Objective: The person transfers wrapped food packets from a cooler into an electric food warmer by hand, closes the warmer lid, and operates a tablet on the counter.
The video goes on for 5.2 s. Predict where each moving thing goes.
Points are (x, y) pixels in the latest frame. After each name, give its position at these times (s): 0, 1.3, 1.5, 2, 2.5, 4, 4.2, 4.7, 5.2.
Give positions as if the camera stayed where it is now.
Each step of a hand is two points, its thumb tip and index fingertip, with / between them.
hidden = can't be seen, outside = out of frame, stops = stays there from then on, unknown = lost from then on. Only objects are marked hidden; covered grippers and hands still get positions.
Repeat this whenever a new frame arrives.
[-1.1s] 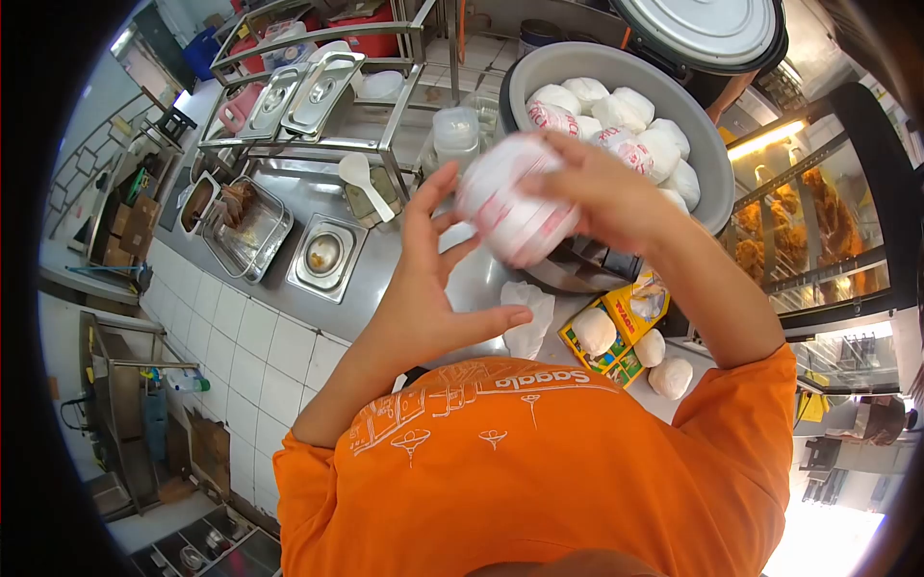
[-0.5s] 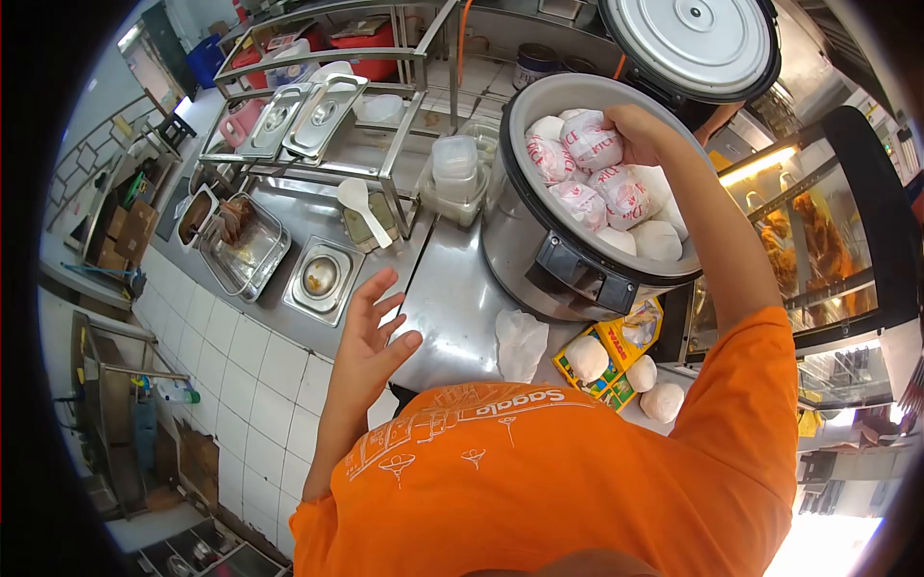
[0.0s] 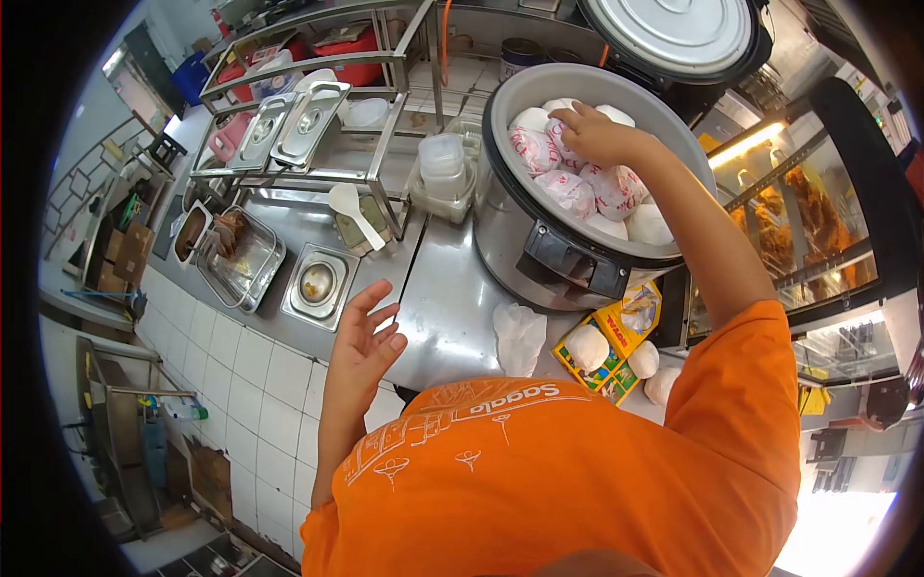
white wrapped rice packet: (586, 348) (687, 192) (666, 215) stops
white wrapped rice packet: (642, 359) (642, 359) (642, 359) (642, 360) (717, 314) (675, 179) stops
white wrapped rice packet: (663, 385) (663, 385) (663, 385) (663, 385) (663, 385) (665, 377) (725, 320) (646, 133) (647, 137)
left hand: (403, 339)/(383, 286) (387, 341)/(385, 314) (377, 341)/(376, 313) (393, 321)/(395, 300) (397, 311)/(401, 293) (400, 297)/(412, 281) (395, 301)/(408, 285) (353, 320)/(371, 305) (394, 292)/(413, 281)
right hand: (563, 134)/(549, 111) (695, 230)/(672, 173) (671, 228)/(655, 215) (641, 378)/(649, 341) (730, 342)/(707, 285) (663, 389)/(675, 364) (733, 367)/(716, 284) (638, 140)/(648, 130) (633, 383)/(657, 365)

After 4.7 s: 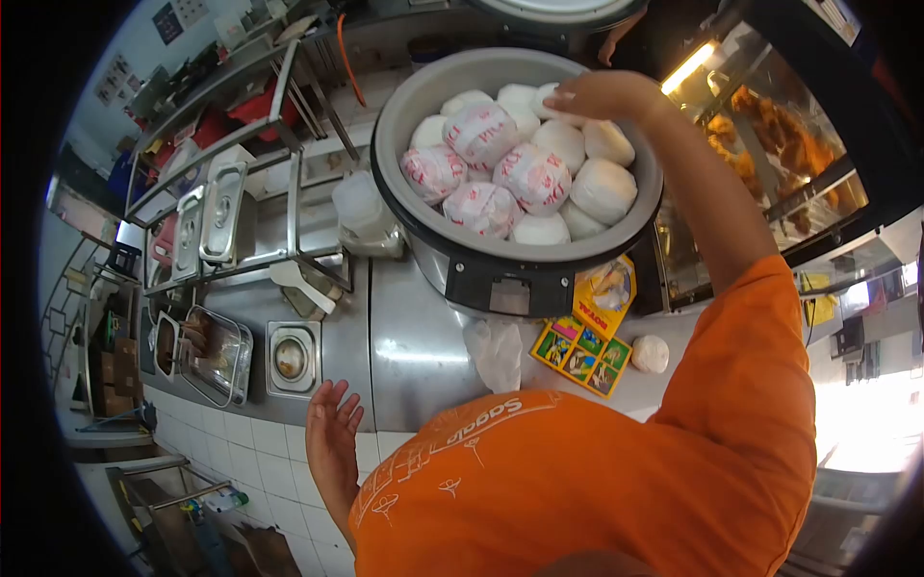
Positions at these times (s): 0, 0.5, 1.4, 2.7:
white wrapped rice packet: (650, 353) (642, 349) (472, 85) hidden
round food warmer lid: (557, 10) (557, 10) (557, 10) (577, 55)
left hand: (315, 409)/(330, 384) (341, 370)/(359, 348) (320, 386)/(333, 369) (337, 409)/(354, 388)
right hand: (547, 117)/(558, 99) (627, 359)/(647, 333) (480, 97)/(481, 75) (714, 153)/(725, 120)

